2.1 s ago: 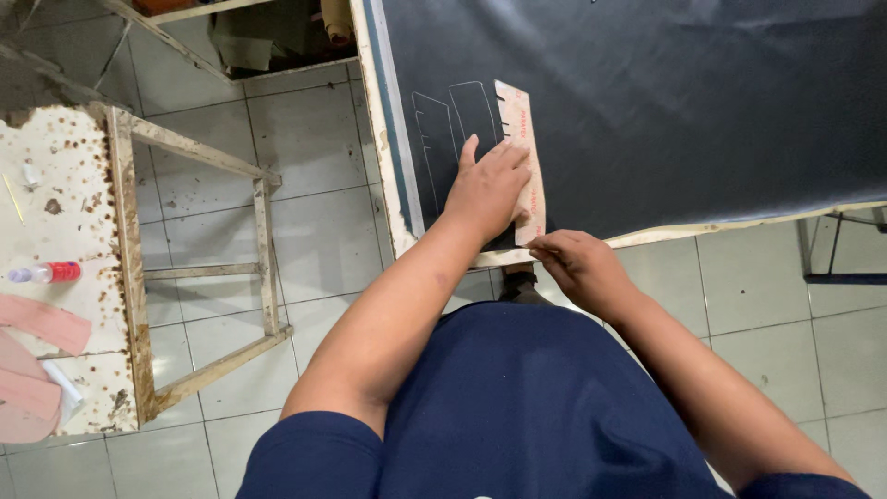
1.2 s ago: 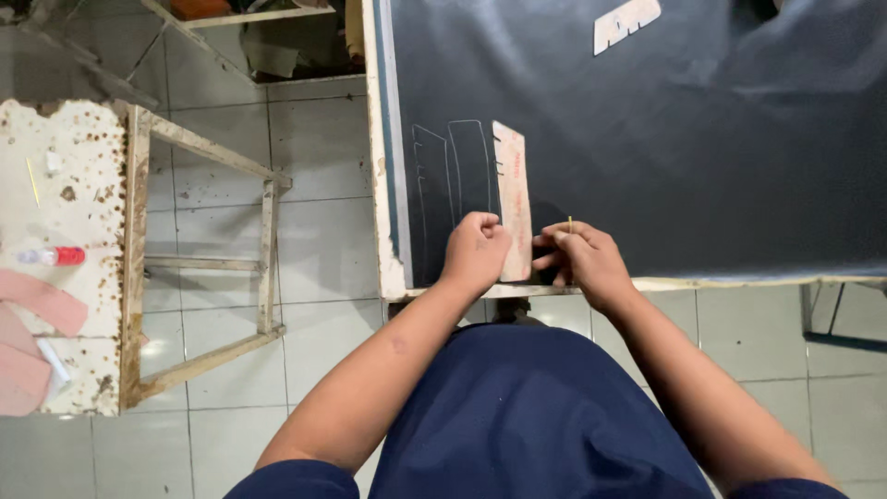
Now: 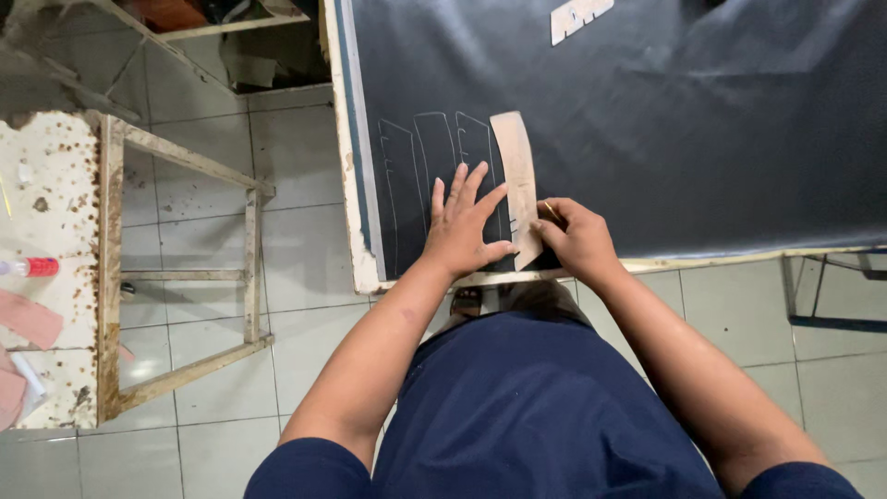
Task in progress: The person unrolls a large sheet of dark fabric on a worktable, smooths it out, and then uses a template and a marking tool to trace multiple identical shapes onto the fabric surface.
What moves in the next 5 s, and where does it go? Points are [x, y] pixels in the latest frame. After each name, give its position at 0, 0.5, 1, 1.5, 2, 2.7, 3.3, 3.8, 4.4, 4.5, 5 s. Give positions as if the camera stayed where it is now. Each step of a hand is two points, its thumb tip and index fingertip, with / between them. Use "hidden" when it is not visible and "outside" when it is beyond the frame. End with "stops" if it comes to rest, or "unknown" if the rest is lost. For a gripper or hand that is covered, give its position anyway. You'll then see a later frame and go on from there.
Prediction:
long notched cardboard template: [520, 189] [521, 189] [520, 184] [522, 185] [524, 187] [520, 184] [521, 170] [520, 175] [520, 175] [520, 178] [524, 186]
thin gold marking pen: [552, 211] hidden hidden hidden hidden [547, 177] hidden hidden [528, 107] [529, 107] [548, 245]
left hand: [511, 252]/[503, 188] [508, 249]/[506, 184] [509, 246]/[506, 183] [511, 247]/[507, 183] [513, 246]/[512, 184] [528, 234]/[523, 219] [544, 253]/[537, 231] [532, 223]/[529, 207] [519, 220]/[521, 173] [515, 218]/[519, 163] [521, 238]/[519, 184]
right hand: [537, 224]/[541, 204] [539, 253]/[537, 205] [539, 250]/[536, 203] [540, 250]/[537, 204] [541, 251]/[538, 206] [539, 191]/[538, 184] [500, 204]/[504, 200] [494, 115]/[493, 110] [526, 99]/[530, 93] [530, 109]/[533, 102] [554, 249]/[551, 242]

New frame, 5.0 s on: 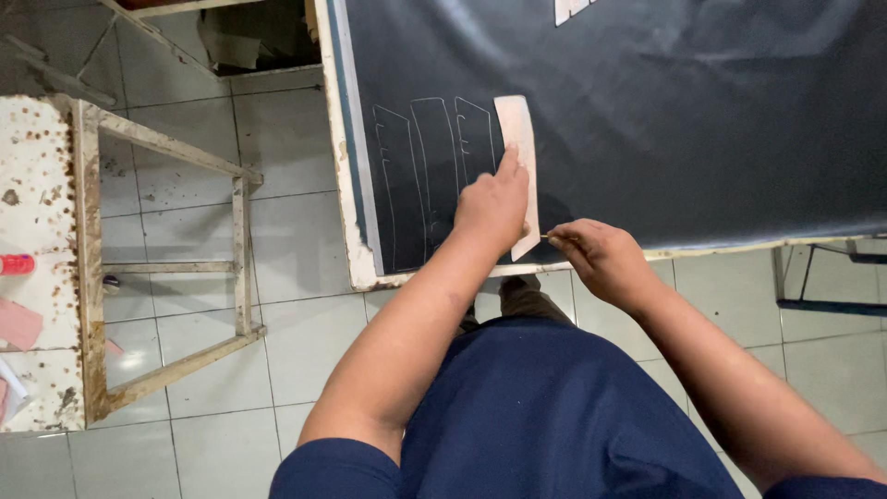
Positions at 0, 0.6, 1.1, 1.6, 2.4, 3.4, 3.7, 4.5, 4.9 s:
long notched cardboard template: [524, 175] [528, 176] [527, 177] [525, 177] [524, 175] [594, 164] [574, 184] [557, 180] [556, 180]
thin gold marking pen: [549, 237] [534, 259] [528, 261] [525, 240] [521, 206] [592, 208] [611, 208] [587, 213] [588, 214]
left hand: [521, 230]/[518, 173] [521, 226]/[521, 172] [520, 219]/[522, 176] [512, 200]/[520, 176] [509, 175]/[522, 172] [549, 189]/[550, 186] [555, 186]/[563, 157] [544, 226]/[542, 169] [544, 227]/[541, 170]
right hand: [555, 241]/[553, 233] [538, 266]/[535, 258] [528, 267]/[525, 259] [524, 245]/[523, 238] [521, 208]/[523, 202] [586, 202]/[562, 212] [596, 216]/[587, 217] [569, 224]/[574, 202] [570, 226]/[573, 202]

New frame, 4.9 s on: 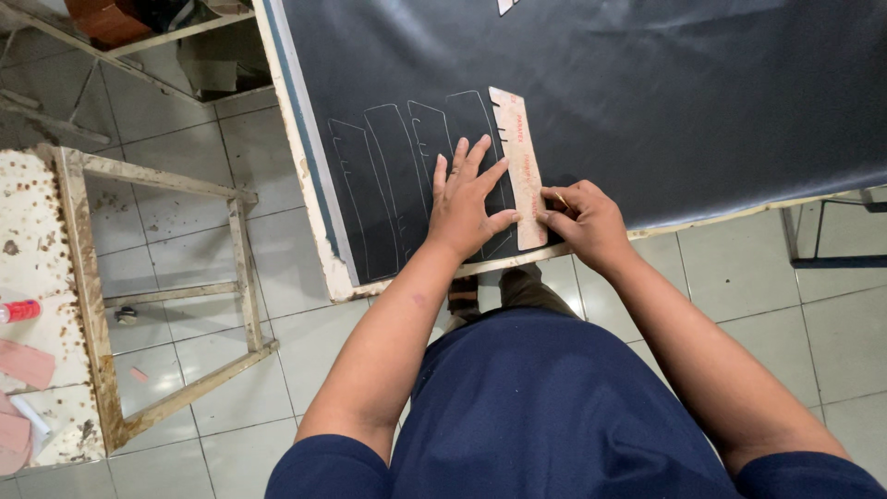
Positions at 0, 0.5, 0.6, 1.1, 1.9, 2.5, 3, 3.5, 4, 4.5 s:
thin gold marking pen: [560, 200] [561, 199] [561, 198] [559, 199] [558, 200] [555, 197] [531, 170] [506, 141] [504, 136] [505, 115]
left hand: [517, 218]/[506, 161] [517, 217]/[507, 162] [517, 217]/[506, 162] [517, 216]/[507, 161] [516, 217]/[507, 162] [520, 217]/[526, 195] [538, 218]/[522, 187] [533, 224]/[523, 194] [531, 208]/[528, 188] [531, 206]/[533, 197]
right hand: [542, 215]/[544, 190] [541, 215]/[544, 191] [541, 215]/[544, 192] [542, 215]/[544, 192] [542, 217]/[544, 192] [543, 204]/[545, 189] [515, 174]/[516, 172] [506, 146]/[507, 146] [506, 135]/[507, 130] [502, 116]/[504, 114]

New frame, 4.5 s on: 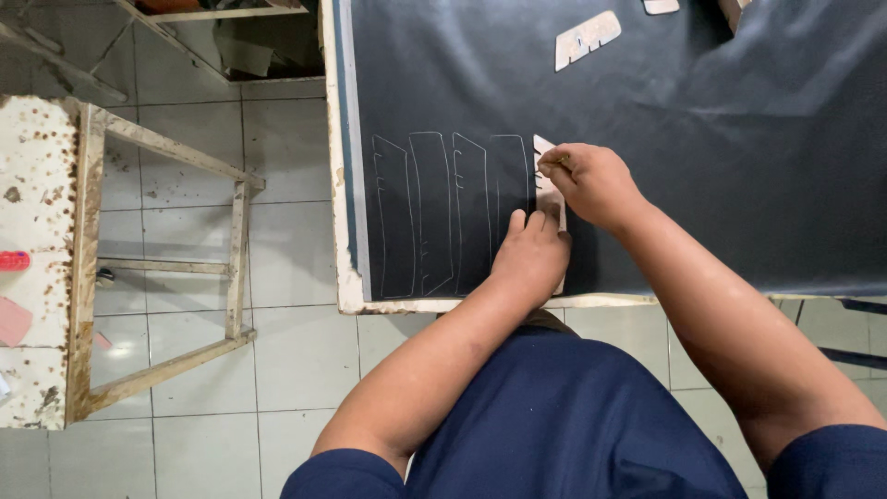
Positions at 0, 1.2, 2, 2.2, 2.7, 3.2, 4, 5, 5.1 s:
long notched cardboard template: [550, 205] [551, 205] [555, 213] [556, 216] [557, 218] [558, 218] [553, 215] [601, 197] [602, 196]
thin gold marking pen: [547, 165] [548, 131] [577, 237] [578, 273] [576, 297] [557, 301] hidden hidden hidden
left hand: [554, 254]/[556, 246] [552, 254]/[554, 243] [547, 256]/[553, 238] [547, 268]/[555, 240] [547, 269]/[553, 240] [545, 265]/[558, 222] [533, 223]/[555, 219] [511, 242]/[513, 204] [509, 240]/[510, 202]
right hand: [544, 166]/[545, 164] [549, 133]/[550, 128] [579, 242]/[576, 235] [581, 281]/[578, 274] [578, 301]/[577, 295] [557, 306]/[557, 299] [558, 233]/[558, 228] [606, 231]/[636, 211] [604, 231]/[633, 213]

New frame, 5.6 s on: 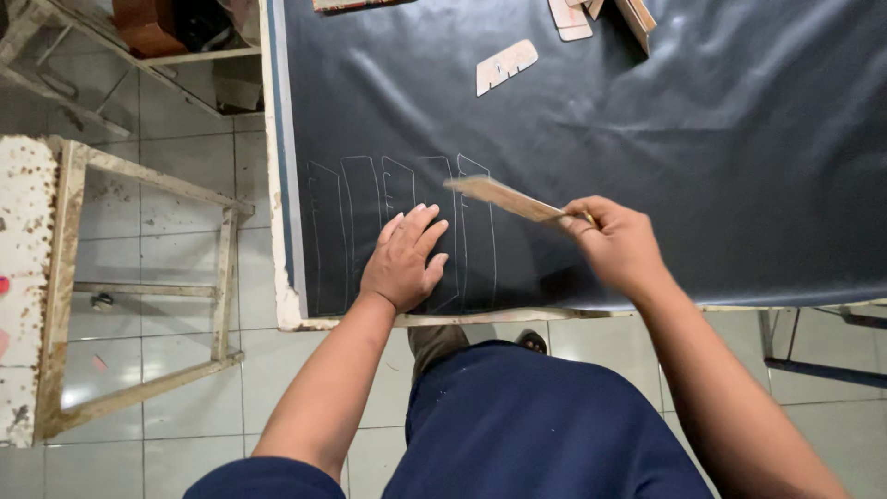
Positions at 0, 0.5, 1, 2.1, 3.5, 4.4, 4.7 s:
long notched cardboard template: [521, 204] [524, 226] [515, 225] [517, 224] [519, 199] [520, 211] [519, 211]
thin gold marking pen: [585, 216] [550, 195] [544, 251] hidden hidden [505, 144] [529, 146]
left hand: [443, 259]/[443, 223] [476, 264]/[465, 219] [502, 285]/[501, 228] [503, 286]/[504, 227] [530, 272]/[519, 255] [528, 255]/[522, 245] [522, 266]/[523, 239]
right hand: [568, 224]/[565, 217] [536, 213]/[543, 204] [536, 289]/[534, 234] [535, 286]/[532, 235] [497, 231]/[501, 229] [505, 143]/[508, 140] [527, 148]/[529, 143]

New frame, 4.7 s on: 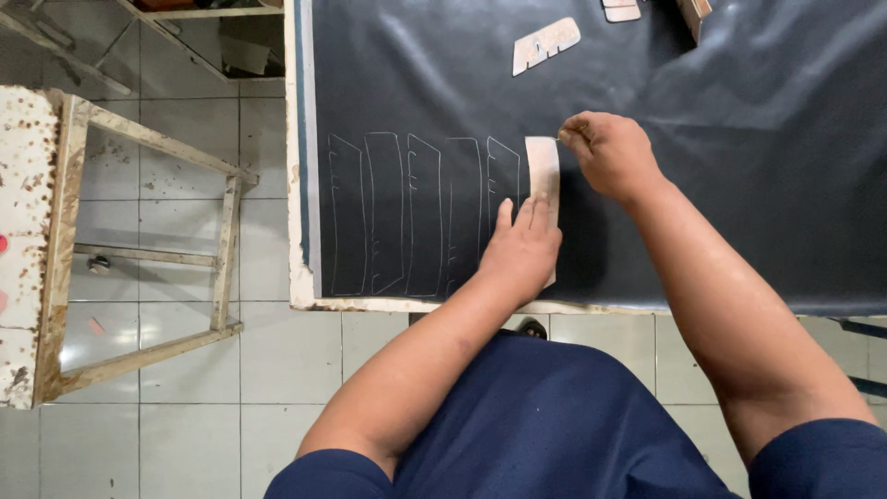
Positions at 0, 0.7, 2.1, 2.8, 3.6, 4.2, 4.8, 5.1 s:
long notched cardboard template: [546, 202] [547, 213] [547, 211] [547, 213] [544, 211] [583, 237] [583, 218] [583, 219]
thin gold marking pen: [564, 134] [567, 284] [544, 269] [549, 241] [593, 251] [628, 258] [611, 258] [611, 259]
left hand: [546, 259]/[548, 231] [540, 271]/[545, 226] [535, 231]/[548, 221] [537, 222]/[547, 221] [537, 243]/[520, 224] [559, 213]/[573, 200] [562, 266]/[568, 215] [565, 267]/[567, 215]
right hand: [563, 136]/[565, 130] [574, 292]/[569, 282] [544, 275]/[542, 269] [547, 249]/[546, 243] [585, 261]/[566, 257] [618, 271]/[604, 275] [590, 268]/[599, 250] [589, 273]/[598, 249]

